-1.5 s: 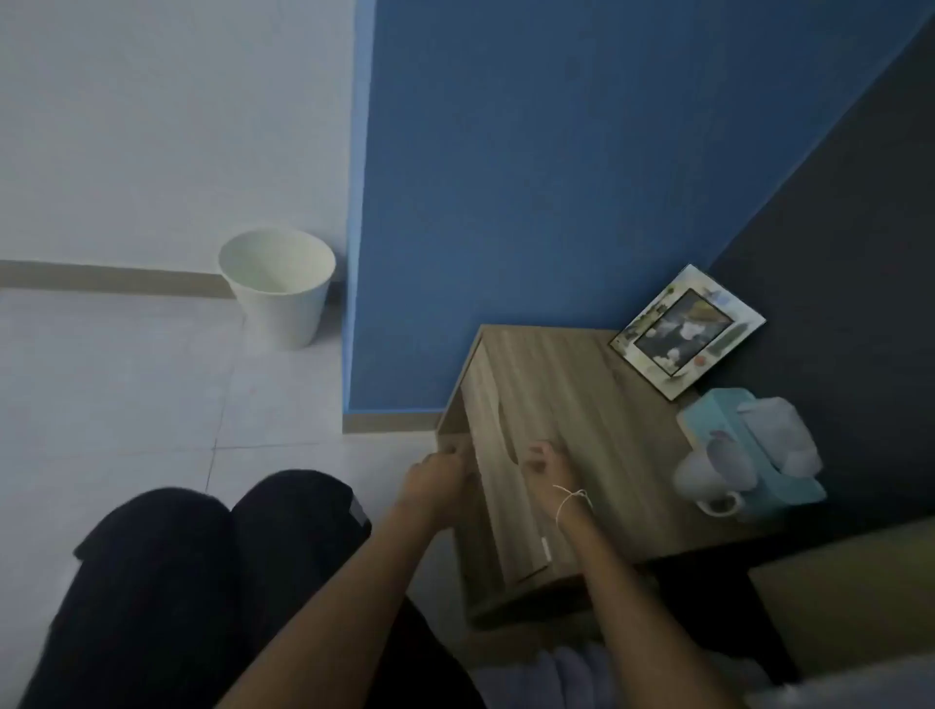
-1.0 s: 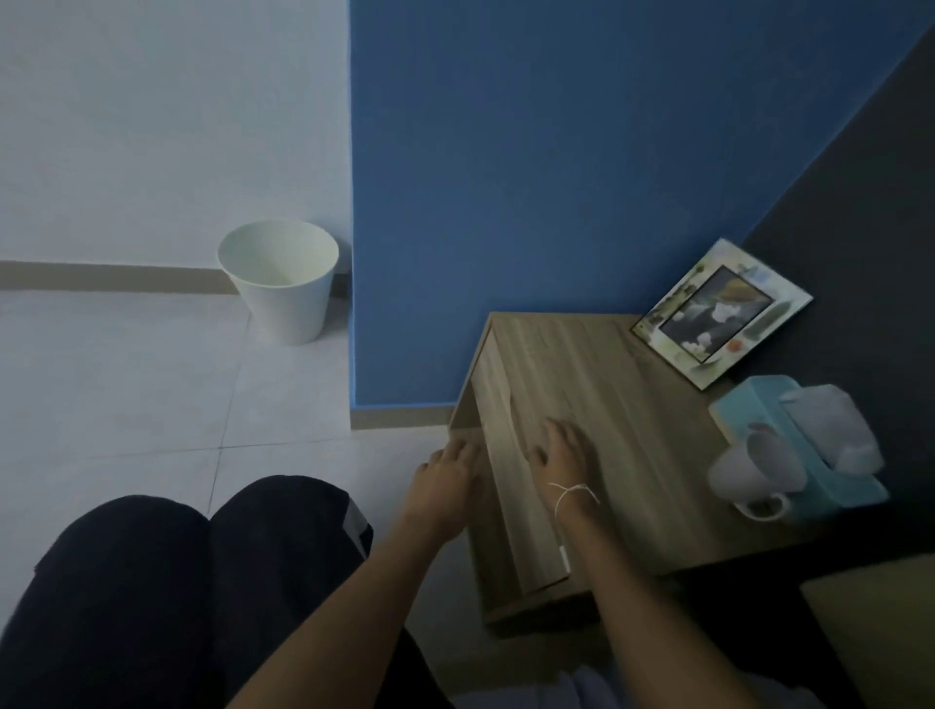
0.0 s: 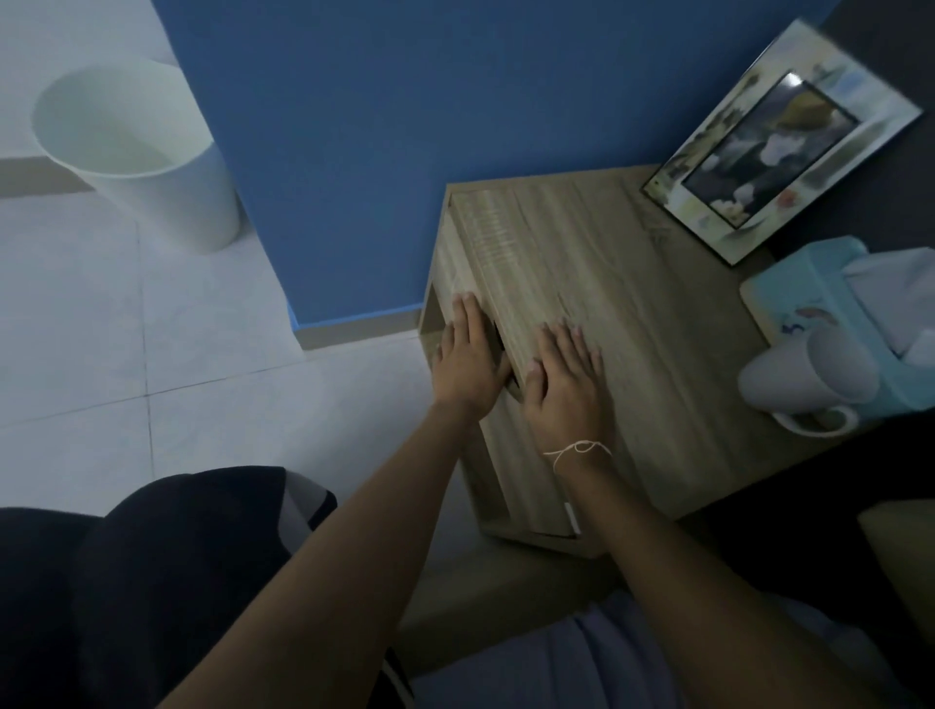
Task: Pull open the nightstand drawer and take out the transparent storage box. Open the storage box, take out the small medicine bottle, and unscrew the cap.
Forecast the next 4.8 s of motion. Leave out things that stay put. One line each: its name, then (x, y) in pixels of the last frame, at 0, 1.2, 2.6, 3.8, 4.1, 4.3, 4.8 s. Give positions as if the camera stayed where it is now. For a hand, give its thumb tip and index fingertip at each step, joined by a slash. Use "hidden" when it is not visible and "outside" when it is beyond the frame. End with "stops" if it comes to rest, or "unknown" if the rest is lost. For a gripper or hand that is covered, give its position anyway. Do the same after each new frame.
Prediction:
wooden nightstand drawer: (494, 387) (417, 411) stops
transparent storage box with blue handle: hidden (422, 409) (414, 394) (588, 321) (587, 316) (603, 273) (608, 230)
left hand: (517, 351)/(467, 296) (332, 383)/(310, 315) (422, 323)/(396, 319) (532, 273)/(507, 211) (538, 341)/(543, 247) (554, 300)/(559, 212) (573, 253)/(578, 165)
right hand: (538, 361)/(545, 327) (539, 368)/(543, 331) (379, 474)/(451, 386) (591, 394)/(631, 322) (600, 403)/(649, 347) (620, 350)/(670, 298) (628, 302)/(673, 250)

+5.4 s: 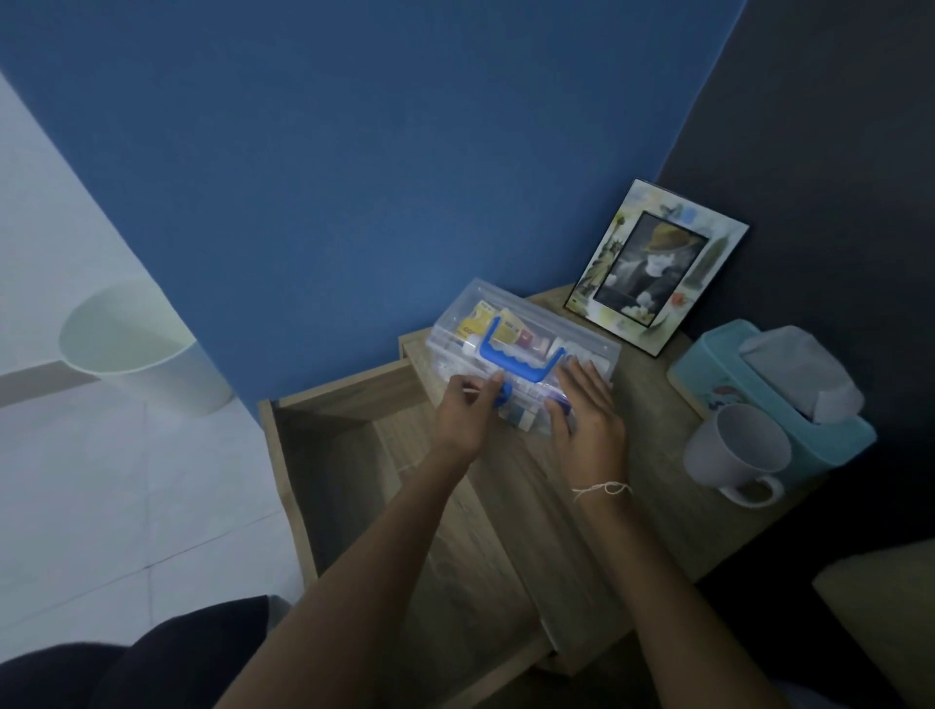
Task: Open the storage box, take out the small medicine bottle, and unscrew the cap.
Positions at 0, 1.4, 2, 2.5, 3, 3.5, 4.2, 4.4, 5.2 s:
small clear medicine bottle: hidden hidden hidden hidden hidden hidden (483, 492) (506, 517) (570, 562)
round pink bottle cap: hidden hidden hidden hidden hidden hidden (488, 483) (510, 509) (584, 557)
left hand: (501, 370)/(490, 385) (452, 417)/(465, 356) (455, 417)/(467, 356) (485, 451)/(486, 388) (540, 336)/(549, 329) (544, 340)/(544, 337) (509, 511)/(497, 468) (518, 537)/(518, 487) (587, 575)/(584, 533)
right hand: (551, 399)/(562, 366) (636, 278)/(634, 270) (632, 271)/(681, 236) (546, 486)/(576, 454) (545, 489)/(563, 465) (542, 490)/(562, 466) (550, 488)/(540, 477) (529, 513)/(497, 516) (590, 544)/(543, 534)

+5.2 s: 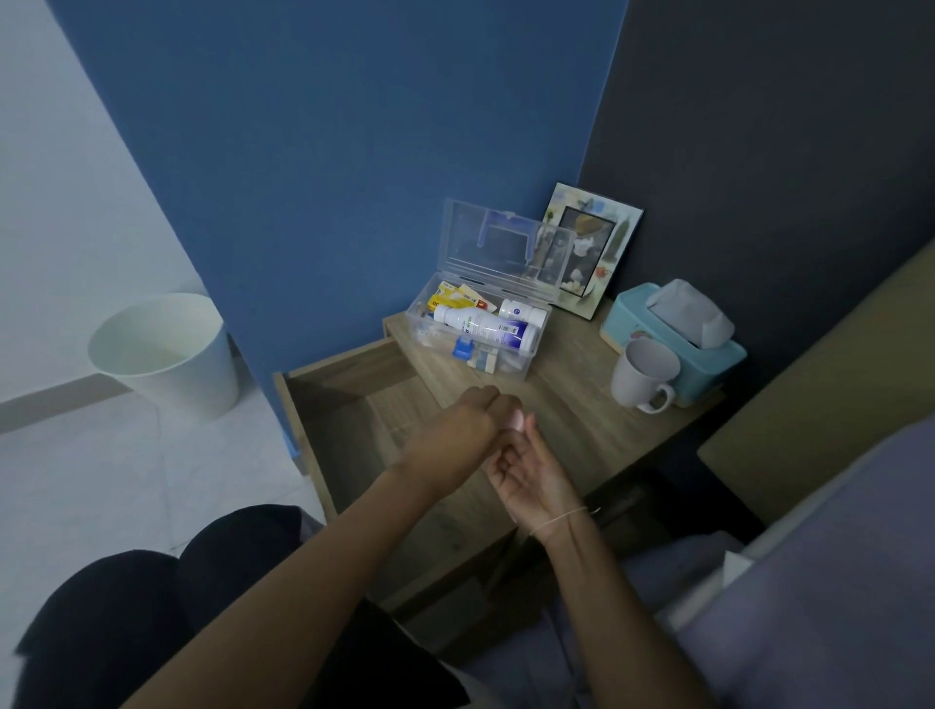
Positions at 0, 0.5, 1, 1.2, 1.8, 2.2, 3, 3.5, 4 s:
small clear medicine bottle: (510, 430) (515, 430) (515, 426) (518, 426) (526, 426) (529, 423) (524, 428) (525, 430) (525, 460)
round pink bottle cap: (516, 420) (518, 418) (518, 414) (516, 408) (530, 413) (529, 411) (521, 417) (509, 422) (498, 427)
left hand: (517, 427)/(517, 407) (523, 426)/(506, 415) (522, 426)/(516, 406) (537, 419)/(503, 400) (528, 432)/(541, 393) (541, 422)/(523, 407) (541, 405)/(509, 427) (534, 376)/(508, 409) (507, 439)/(500, 420)
right hand: (521, 414)/(491, 417) (520, 419)/(491, 419) (528, 409)/(499, 412) (527, 413)/(498, 408) (540, 413)/(514, 411) (543, 413)/(515, 411) (535, 428)/(521, 412) (529, 433)/(523, 414) (513, 467)/(525, 450)

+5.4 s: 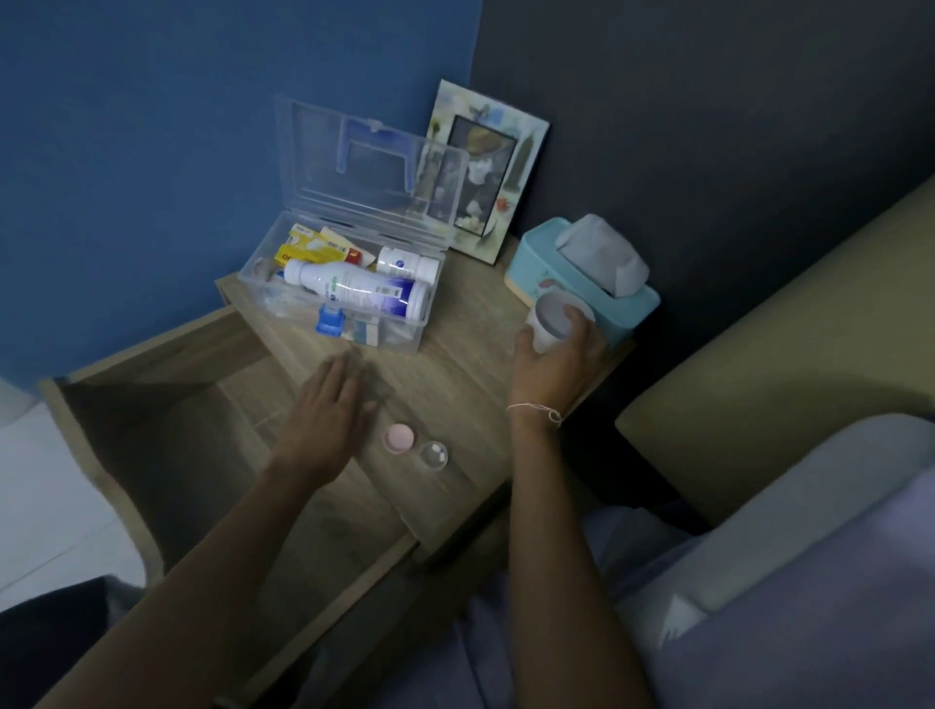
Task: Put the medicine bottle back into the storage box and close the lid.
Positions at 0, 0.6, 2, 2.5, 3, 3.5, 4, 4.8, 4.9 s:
white mug: (558, 322) (562, 332) (463, 390) (460, 393) stops
left hand: (371, 401)/(360, 362) (371, 398)/(355, 356) (355, 398)/(348, 368) (330, 414)/(322, 375) (301, 299)/(290, 255) (261, 316)/(249, 260) (249, 301)/(214, 243) (277, 300)/(286, 243) (279, 310)/(284, 246)
right hand: (526, 329)/(565, 309) (536, 341)/(545, 349) (480, 404)/(466, 439) (492, 385)/(497, 396) (417, 214)/(432, 200) (422, 183)/(445, 139) (421, 290)/(401, 238) (390, 312)/(391, 283) (386, 306)/(390, 285)

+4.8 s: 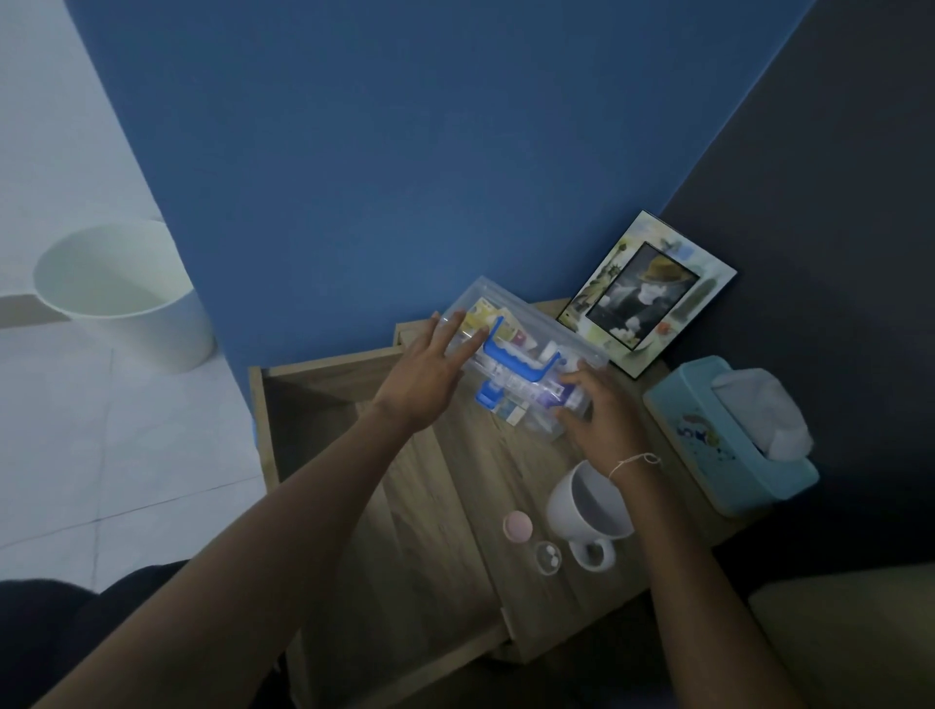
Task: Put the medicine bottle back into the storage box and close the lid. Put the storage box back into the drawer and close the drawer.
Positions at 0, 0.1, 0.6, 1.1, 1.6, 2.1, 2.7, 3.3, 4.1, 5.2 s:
transparent storage box with blue handle: (517, 358) (518, 359) (518, 358) (519, 358) (519, 359) (519, 358) (519, 358) (521, 358) (460, 357) (377, 504)
left hand: (455, 364)/(482, 321) (452, 372)/(478, 322) (477, 398)/(478, 330) (498, 372)/(479, 333) (501, 382)/(474, 332) (496, 392)/(473, 333) (503, 387)/(473, 333) (494, 382)/(469, 320) (388, 309)/(376, 293) (356, 456)/(348, 410)
right hand: (550, 408)/(558, 382) (550, 402)/(557, 384) (552, 401)/(560, 366) (551, 398)/(560, 366) (552, 399)/(557, 369) (553, 400)/(555, 373) (554, 401)/(553, 375) (558, 388)/(558, 366) (496, 382)/(530, 350) (371, 577)/(425, 524)

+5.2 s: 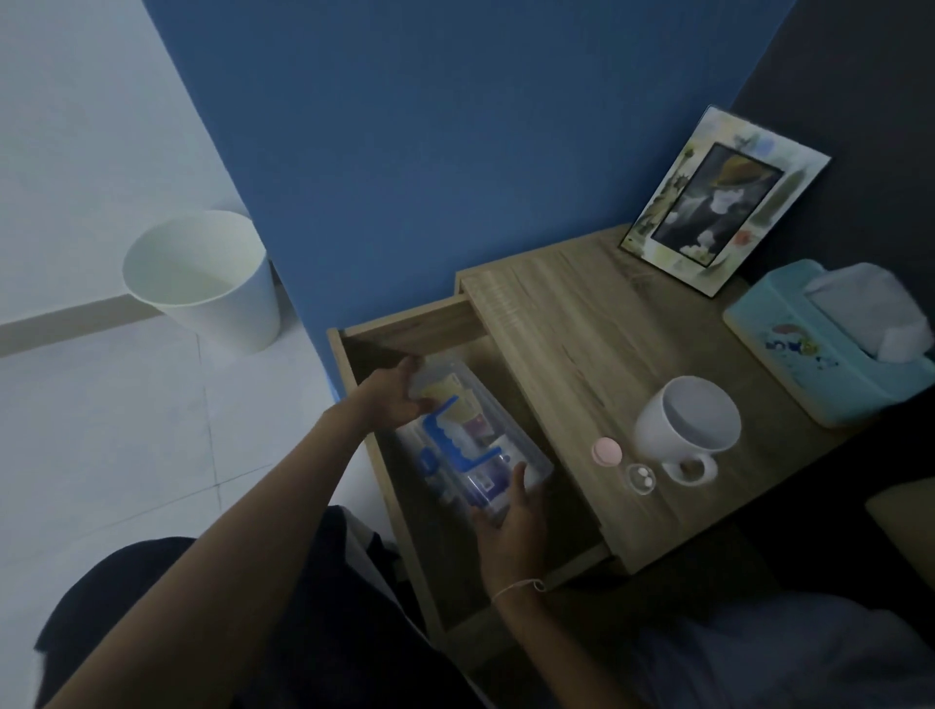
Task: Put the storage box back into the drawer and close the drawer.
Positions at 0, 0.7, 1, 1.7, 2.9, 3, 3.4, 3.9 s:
wooden nightstand drawer: (456, 465) (456, 465) (456, 465) (456, 465) (467, 462) (481, 459) (506, 439) (515, 429)
left hand: (440, 401)/(424, 361) (459, 414)/(448, 371) (459, 437)/(451, 385) (388, 401)/(368, 357) (410, 390)/(362, 353) (421, 389)/(375, 347) (463, 378)/(451, 353) (497, 390)/(488, 346)
right hand: (472, 507)/(515, 457) (467, 482)/(501, 436) (456, 488)/(494, 446) (514, 354)/(516, 321) (519, 356)/(522, 324) stops

